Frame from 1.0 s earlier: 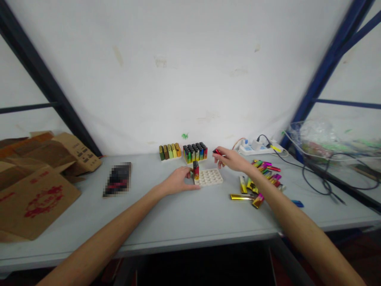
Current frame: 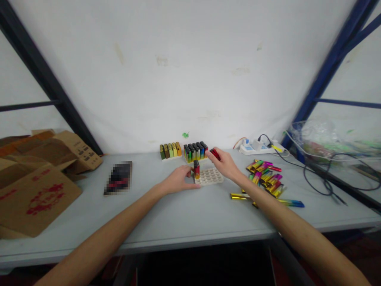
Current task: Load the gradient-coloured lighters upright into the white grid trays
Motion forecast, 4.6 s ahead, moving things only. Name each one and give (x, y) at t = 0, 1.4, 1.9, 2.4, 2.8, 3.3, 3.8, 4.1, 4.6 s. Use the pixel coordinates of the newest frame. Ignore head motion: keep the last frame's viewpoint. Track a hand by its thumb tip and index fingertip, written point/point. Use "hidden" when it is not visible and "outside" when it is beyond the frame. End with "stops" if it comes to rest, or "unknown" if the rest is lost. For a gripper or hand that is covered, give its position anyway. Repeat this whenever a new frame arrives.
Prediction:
red-gold lighter: (215, 155) (197, 175) stops
green-gold lighter: hidden hidden hidden (249, 159) (237, 160) (231, 157) (215, 149) (212, 153) (211, 155)
red-gold lighter: hidden hidden hidden (243, 166) (234, 164) stops
right hand: (208, 152)/(213, 160) (209, 162)/(217, 166) (251, 162)/(258, 160) (246, 166)/(245, 163) (239, 166)/(237, 158) (233, 161)/(237, 165) (215, 152)/(213, 160) (212, 156)/(210, 157) (210, 156)/(209, 155)

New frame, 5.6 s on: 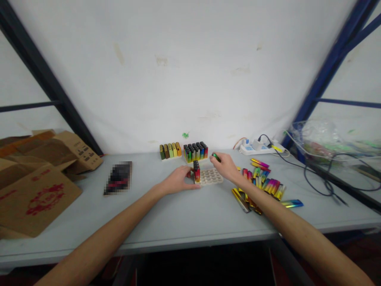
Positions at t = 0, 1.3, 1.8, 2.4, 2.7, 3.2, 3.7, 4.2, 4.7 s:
green-gold lighter: (217, 158) (208, 168) (200, 176) (198, 177) stops
red-gold lighter: (232, 166) (232, 166) (232, 166) (232, 166) (232, 166) (221, 154) (220, 153) (219, 157) (207, 164)
right hand: (211, 157)/(217, 163) (204, 162)/(209, 168) (199, 174)/(206, 178) (200, 177)/(207, 179) (231, 159)/(234, 159) (220, 160)/(221, 159) (213, 149)/(217, 160) (210, 154)/(218, 164) (204, 160)/(207, 164)

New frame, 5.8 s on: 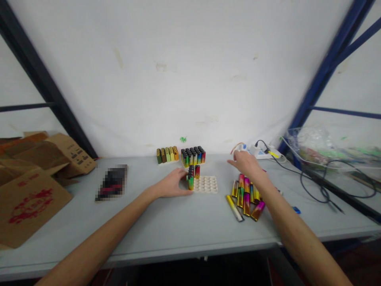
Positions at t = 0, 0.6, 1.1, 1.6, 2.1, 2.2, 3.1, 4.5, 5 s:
red-gold lighter: hidden (237, 173) (218, 152) (218, 156) (215, 162) (214, 162) (195, 173) stops
right hand: (229, 163)/(234, 160) (231, 165)/(236, 167) (215, 151)/(213, 155) (210, 153)/(216, 165) (209, 160)/(216, 168) (209, 161)/(215, 168) (196, 173)/(199, 177) (227, 179)/(239, 182) (212, 164)/(213, 166)

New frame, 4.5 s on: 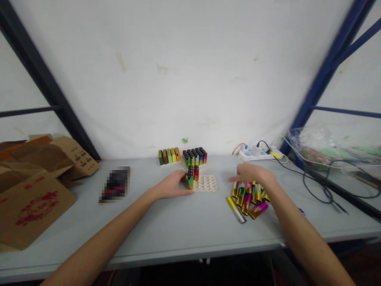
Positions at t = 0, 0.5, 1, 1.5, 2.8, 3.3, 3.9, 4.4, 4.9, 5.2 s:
dark bronze-gold lighter: hidden (220, 170) (215, 162) (213, 167) (199, 177) stops
magenta-gold lighter: (259, 169) (259, 169) (259, 169) (259, 169) (259, 169) (259, 169) (250, 169) (244, 169) (220, 170) (217, 158)
right hand: (229, 180)/(241, 182) (213, 165)/(215, 167) (213, 155)/(210, 161) (212, 162)/(216, 172) (199, 173)/(199, 173) (197, 176)/(198, 173) (235, 163)/(237, 158) (246, 170)/(244, 169) (220, 174)/(221, 173) (218, 158)/(215, 157)

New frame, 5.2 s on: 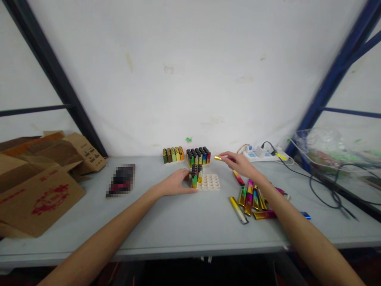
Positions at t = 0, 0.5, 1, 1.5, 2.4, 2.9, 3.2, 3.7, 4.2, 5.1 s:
magenta-gold lighter: (221, 158) (222, 161) (220, 163) (213, 164) (200, 179) stops
red-gold lighter: (239, 178) (239, 178) (239, 178) (239, 178) (239, 178) (239, 178) (229, 170) (219, 161) (218, 162) (217, 165)
right hand: (222, 158)/(219, 157) (219, 155)/(220, 160) (213, 161)/(221, 171) (208, 164)/(209, 170) (199, 179)/(201, 178) (232, 172)/(240, 173) (230, 172)/(232, 171) (215, 161)/(214, 160) (213, 160)/(216, 168) (216, 155)/(215, 170)

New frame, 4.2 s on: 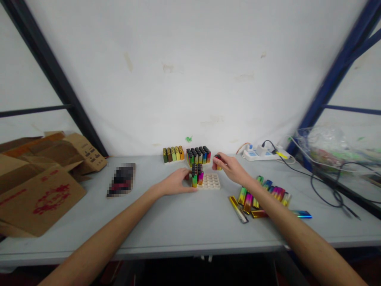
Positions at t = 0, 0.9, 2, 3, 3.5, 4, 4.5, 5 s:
red-gold lighter: (218, 161) (217, 164) (200, 179) stops
green-gold lighter: hidden hidden hidden hidden (239, 165) (233, 166) (225, 166) (225, 170)
blue-gold lighter: (301, 214) (301, 214) (301, 214) (296, 203) (268, 189) stops
right hand: (213, 159)/(216, 167) (216, 154)/(215, 169) (198, 180)/(204, 182) (255, 206)/(252, 186) (253, 170)/(253, 171) (229, 162)/(233, 160) (229, 169)/(231, 167) (229, 169)/(226, 169)

